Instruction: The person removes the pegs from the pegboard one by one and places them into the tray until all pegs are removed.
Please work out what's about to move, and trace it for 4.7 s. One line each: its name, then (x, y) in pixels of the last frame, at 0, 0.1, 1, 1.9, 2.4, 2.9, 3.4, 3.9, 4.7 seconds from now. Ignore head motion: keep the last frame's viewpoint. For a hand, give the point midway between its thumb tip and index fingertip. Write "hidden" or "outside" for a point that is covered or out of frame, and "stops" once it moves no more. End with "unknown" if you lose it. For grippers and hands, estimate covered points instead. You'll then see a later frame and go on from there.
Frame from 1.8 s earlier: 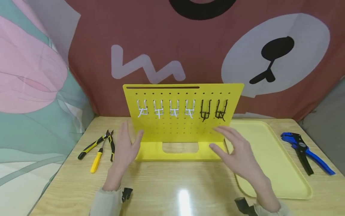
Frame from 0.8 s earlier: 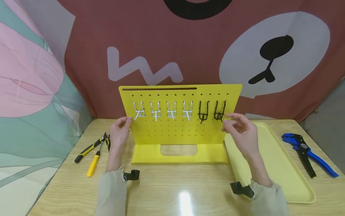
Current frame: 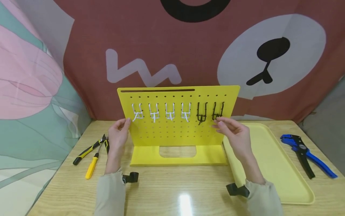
black wire peg hook: (217, 113) (217, 113) (214, 125) (231, 141) (235, 137) (237, 138) (235, 139) (233, 140) (230, 141)
right hand: (220, 121) (221, 122) (231, 121) (241, 134) (244, 129) (244, 128) (242, 128) (239, 129) (232, 126)

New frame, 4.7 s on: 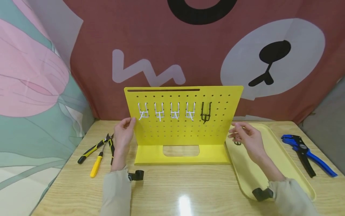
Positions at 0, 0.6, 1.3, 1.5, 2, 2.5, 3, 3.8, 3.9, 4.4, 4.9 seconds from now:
black wire peg hook: (205, 114) (205, 114) (205, 114) (206, 113) (206, 113) (205, 113) (205, 113) (239, 126) (244, 126) (254, 128) (250, 137)
right hand: (235, 125) (215, 123) (203, 120) (201, 124) (203, 123) (204, 123) (212, 119) (255, 120) (260, 120) (266, 120) (258, 128)

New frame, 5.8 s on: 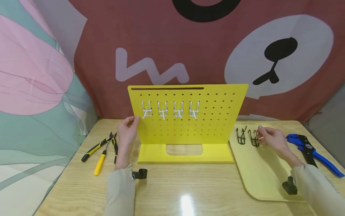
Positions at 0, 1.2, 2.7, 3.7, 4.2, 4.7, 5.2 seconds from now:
white wire peg hook: (194, 111) (194, 111) (193, 111) (212, 133) (237, 136) (268, 126) (274, 135)
right hand: (261, 130) (225, 129) (193, 122) (220, 129) (245, 131) (275, 121) (281, 128)

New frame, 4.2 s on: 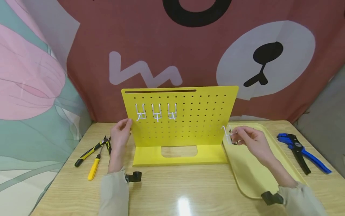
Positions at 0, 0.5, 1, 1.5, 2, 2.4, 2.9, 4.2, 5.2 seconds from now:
white wire peg hook: (229, 136) (257, 126) (264, 134) (260, 139) (257, 140) stops
white wire peg hook: (172, 113) (172, 113) (172, 113) (172, 113) (172, 113) (172, 113) (172, 113) (172, 113) (170, 120)
right hand: (237, 131) (265, 121) (271, 127) (266, 132) (263, 133) (263, 127) (225, 127) (175, 118) (176, 123)

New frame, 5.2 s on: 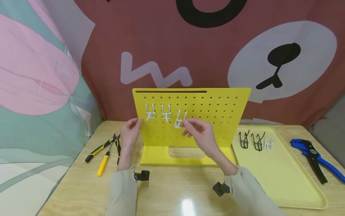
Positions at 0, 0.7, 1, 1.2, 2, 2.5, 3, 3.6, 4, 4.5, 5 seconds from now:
white wire peg hook: (180, 121) (210, 135) (230, 138) (239, 139) (249, 160) stops
right hand: (185, 124) (218, 130) (239, 132) (249, 132) (256, 150) (255, 152) (234, 144) (194, 130) (179, 121) (165, 120) (165, 121)

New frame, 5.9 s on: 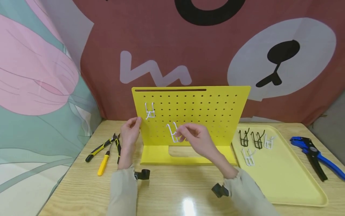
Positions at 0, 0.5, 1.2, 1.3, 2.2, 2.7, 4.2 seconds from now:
white wire peg hook: (174, 134) (209, 139) (258, 140) (262, 142) (261, 159) stops
right hand: (180, 131) (216, 137) (267, 136) (271, 138) (267, 152) (247, 138) (146, 117)

